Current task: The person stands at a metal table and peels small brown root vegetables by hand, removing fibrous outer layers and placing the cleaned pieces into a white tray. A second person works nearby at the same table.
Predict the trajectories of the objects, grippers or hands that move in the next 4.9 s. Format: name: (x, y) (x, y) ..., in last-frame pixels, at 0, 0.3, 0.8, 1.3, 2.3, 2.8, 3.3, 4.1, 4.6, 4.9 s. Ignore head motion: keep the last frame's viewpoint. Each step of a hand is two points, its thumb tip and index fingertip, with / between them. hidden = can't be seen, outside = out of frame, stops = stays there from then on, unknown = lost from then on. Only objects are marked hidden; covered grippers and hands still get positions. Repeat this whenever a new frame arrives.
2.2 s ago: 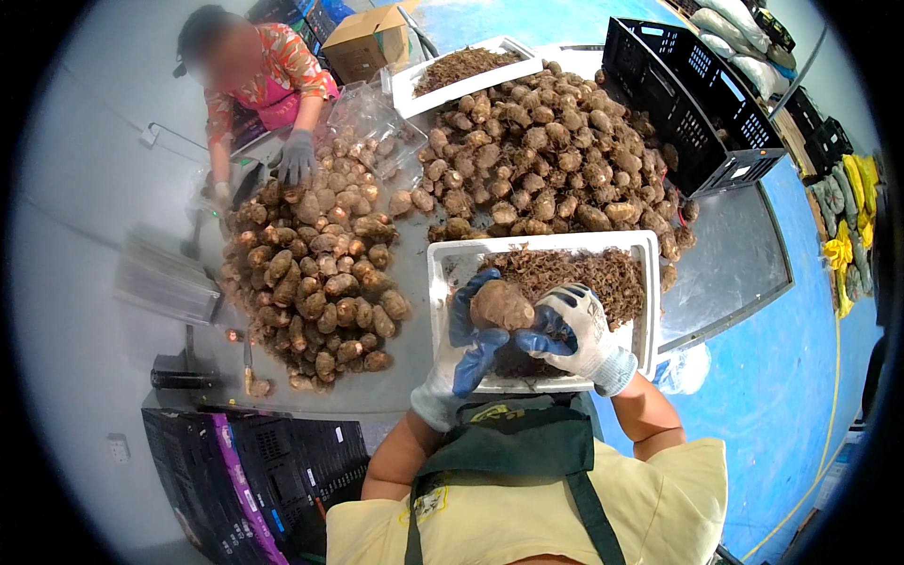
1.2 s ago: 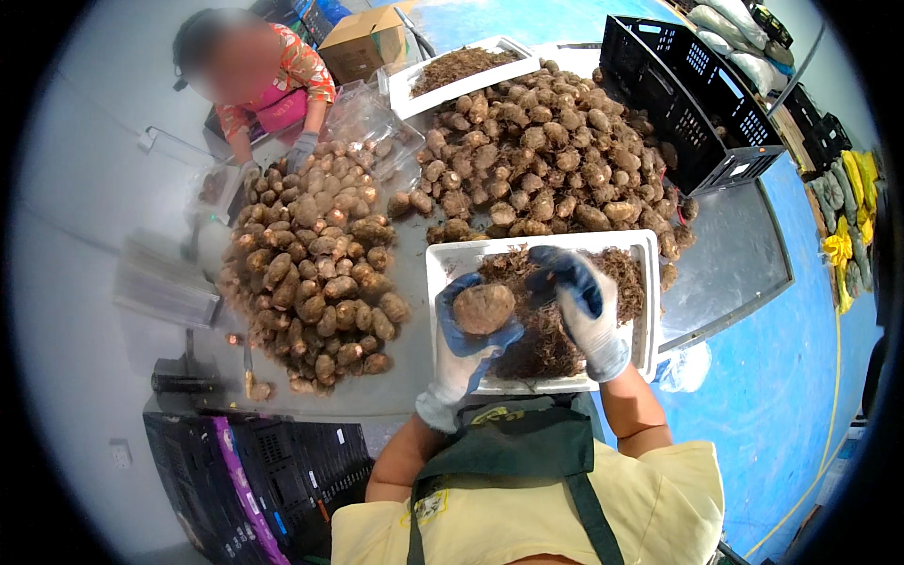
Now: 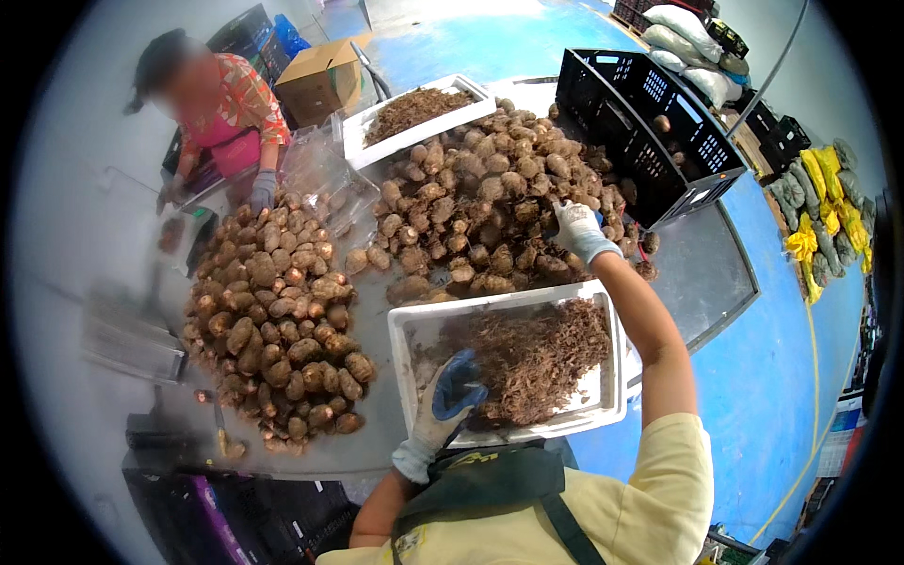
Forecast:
small oblong brown taro: (554, 223) (521, 229) (463, 362) (468, 383) (476, 386) (480, 384) (479, 379) (472, 381) (471, 378) (477, 380)
left hand: (479, 399)/(465, 355) (473, 399)/(458, 355) (473, 373)/(465, 336) (471, 397)/(464, 356) (481, 424)/(464, 358) (485, 411)/(473, 352) (484, 396)/(478, 353) (485, 400)/(464, 363) (468, 386)/(467, 352) (462, 386)/(479, 359)
right hand: (560, 234)/(556, 203) (529, 248)/(539, 212) (495, 383)/(483, 348) (520, 367)/(525, 324) (515, 368)/(523, 335) (511, 375)/(507, 350) (517, 385)/(509, 356) (499, 401)/(502, 367) (546, 362)/(530, 356) (525, 374)/(521, 327)

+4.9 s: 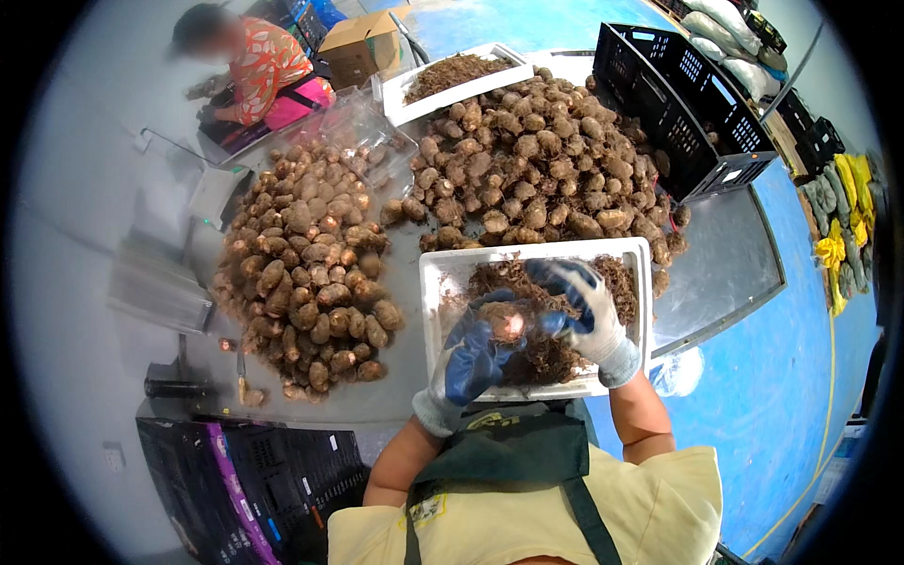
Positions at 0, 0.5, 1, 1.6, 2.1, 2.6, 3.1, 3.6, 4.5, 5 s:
small oblong brown taro: (503, 321) (512, 337) (506, 327) (501, 322) (499, 316) (503, 320) stops
left hand: (488, 323)/(506, 299) (514, 333)/(521, 309) (495, 332)/(502, 300) (495, 320)/(505, 292) (493, 314)/(503, 290) (493, 327)/(498, 289) (514, 348)/(502, 293) (507, 357)/(497, 299) (497, 320)/(511, 304) (502, 332)/(506, 301)
right hand: (550, 319)/(549, 267) (568, 288)/(566, 251) (564, 297)/(563, 269) (535, 334)/(534, 307) (539, 330)/(543, 281) (555, 314)/(563, 273) (540, 333)/(531, 304) (536, 346)/(533, 316) (542, 329)/(540, 292) (563, 305)/(570, 267)

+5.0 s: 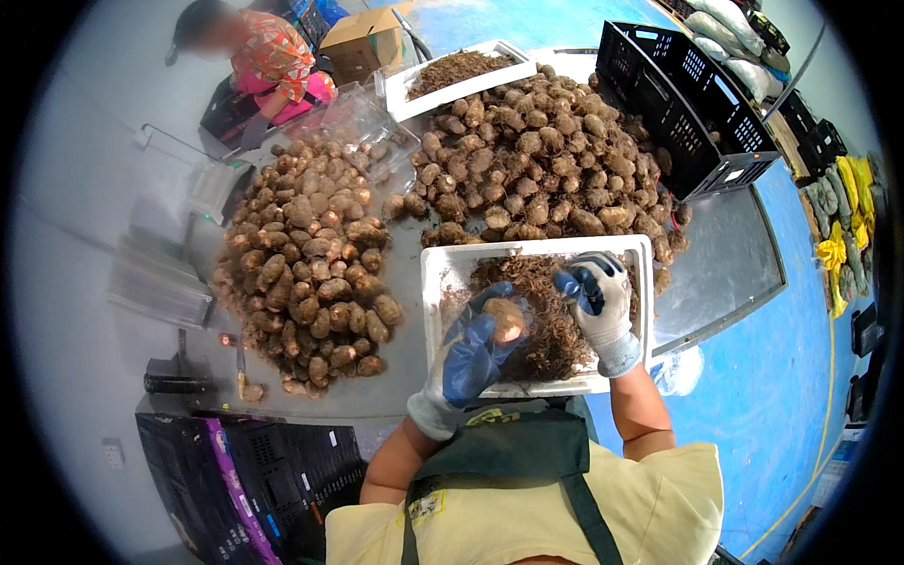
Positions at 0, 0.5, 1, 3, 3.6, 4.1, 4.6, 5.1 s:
small oblong brown taro: (504, 319) (503, 315) (504, 311) (477, 307) (292, 334) hidden hidden hidden
small brown taro: (431, 236) (431, 236) (431, 236) (431, 236) (431, 236) (427, 241) (442, 287) (479, 327)
left hand: (503, 327)/(507, 295) (514, 326)/(508, 291) (497, 326)/(501, 290) (466, 319)/(465, 281) (299, 331)/(276, 324) (319, 336)/(294, 331) (461, 309)/(430, 262) (494, 355)/(478, 300)
right hand: (563, 300)/(570, 262) (532, 338)/(527, 317) (526, 338)/(524, 306) (545, 282)/(544, 272) (503, 230)/(502, 204) (438, 239)/(427, 233) (472, 292)/(459, 256) (520, 351)/(509, 313)

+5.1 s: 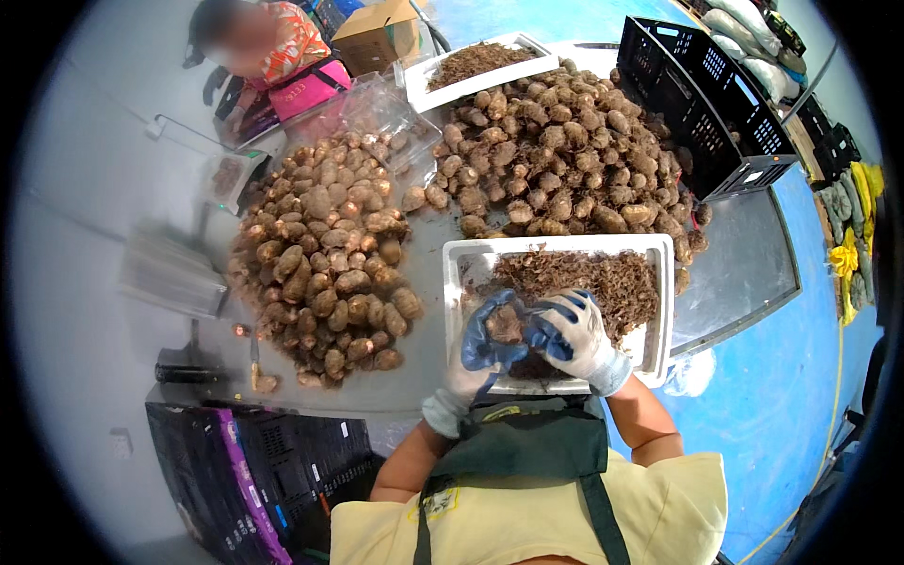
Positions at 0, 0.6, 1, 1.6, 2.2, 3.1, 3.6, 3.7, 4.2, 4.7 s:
left hand: (519, 353)/(503, 296) (513, 355)/(502, 299) (525, 361)/(511, 297) (527, 348)/(507, 292) (521, 358)/(510, 297) (522, 347)/(513, 293) (508, 325)/(512, 292) (511, 328)/(510, 291) (518, 335)/(514, 293) (512, 329)/(505, 289)
right hand: (543, 349)/(534, 310) (543, 359)/(534, 317) (588, 272)/(598, 250) (553, 351)/(550, 314) (563, 299)/(576, 263) (551, 349)/(542, 303) (540, 353)/(546, 305) (538, 357)/(539, 311) (537, 349)/(544, 304) (530, 346)/(543, 307)

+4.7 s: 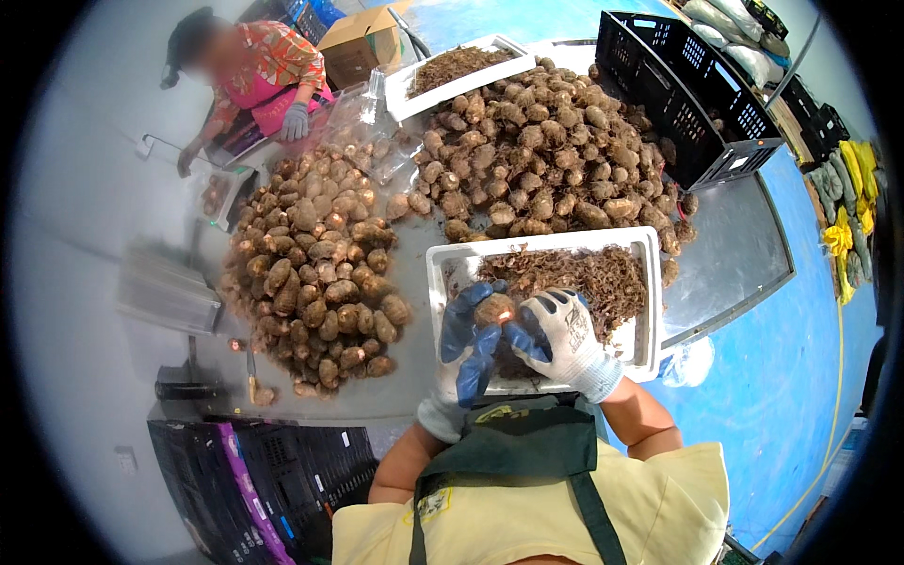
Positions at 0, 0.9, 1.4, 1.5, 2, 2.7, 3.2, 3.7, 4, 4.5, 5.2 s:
small brown taro: (494, 312) (492, 317) (498, 323) (504, 325) (502, 330) (504, 328) (511, 334) (495, 325) (493, 320) (457, 312) (245, 285)
left hand: (493, 330)/(485, 291) (488, 334)/(481, 295) (501, 343)/(487, 299) (503, 348)/(493, 304) (510, 353)/(498, 298) (521, 351)/(499, 298) (508, 357)/(506, 300) (499, 330)/(505, 293) (484, 318)/(496, 290) (432, 317)/(456, 290) (253, 285)/(236, 286)
right hand: (514, 346)/(525, 307) (535, 329)/(548, 299) (529, 348)/(525, 286) (522, 358)/(515, 309) (562, 302)/(559, 256) (542, 345)/(536, 307) (543, 329)/(548, 293) (537, 344)/(525, 322) (551, 318)/(550, 279) (584, 291)/(579, 265) (481, 212)/(474, 186)

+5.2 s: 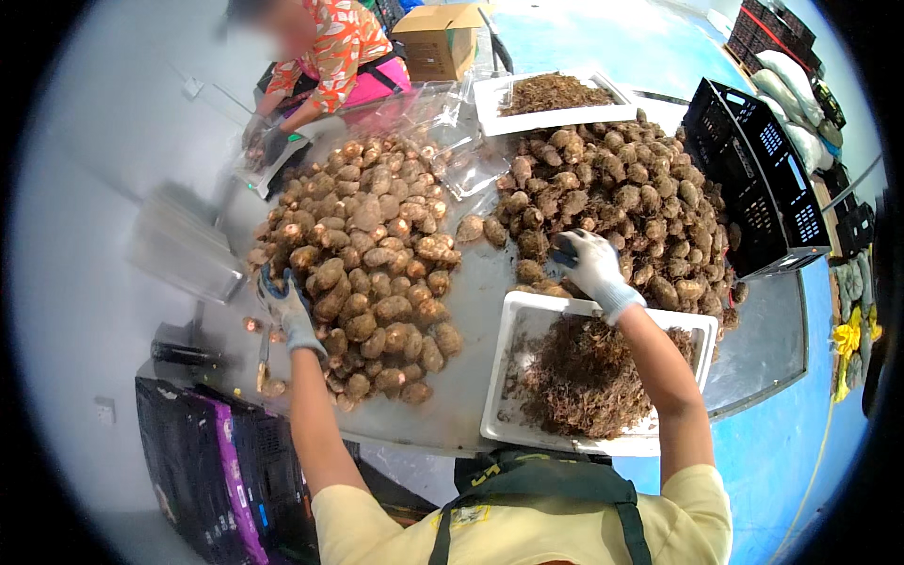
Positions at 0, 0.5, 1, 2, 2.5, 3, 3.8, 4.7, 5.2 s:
large hairy brown taro: (533, 244) (528, 239) (555, 327) (588, 401) (579, 393) (577, 393) (584, 403) (586, 391) (589, 404)
left hand: (288, 273)/(269, 269) (439, 331)/(420, 307) (569, 368)/(546, 303) (597, 428)/(585, 371) (590, 406)/(586, 362) (589, 415)/(576, 351) (588, 438)/(584, 370) (598, 434)/(582, 355) (598, 439)/(596, 358)
right hand: (563, 263)/(562, 234) (531, 254)/(524, 220) (571, 349)/(569, 303) (646, 353)/(656, 333) (619, 394)/(617, 372) (604, 404)/(606, 372) (626, 371)/(637, 342) (597, 426)/(607, 381) (614, 417)/(607, 394)

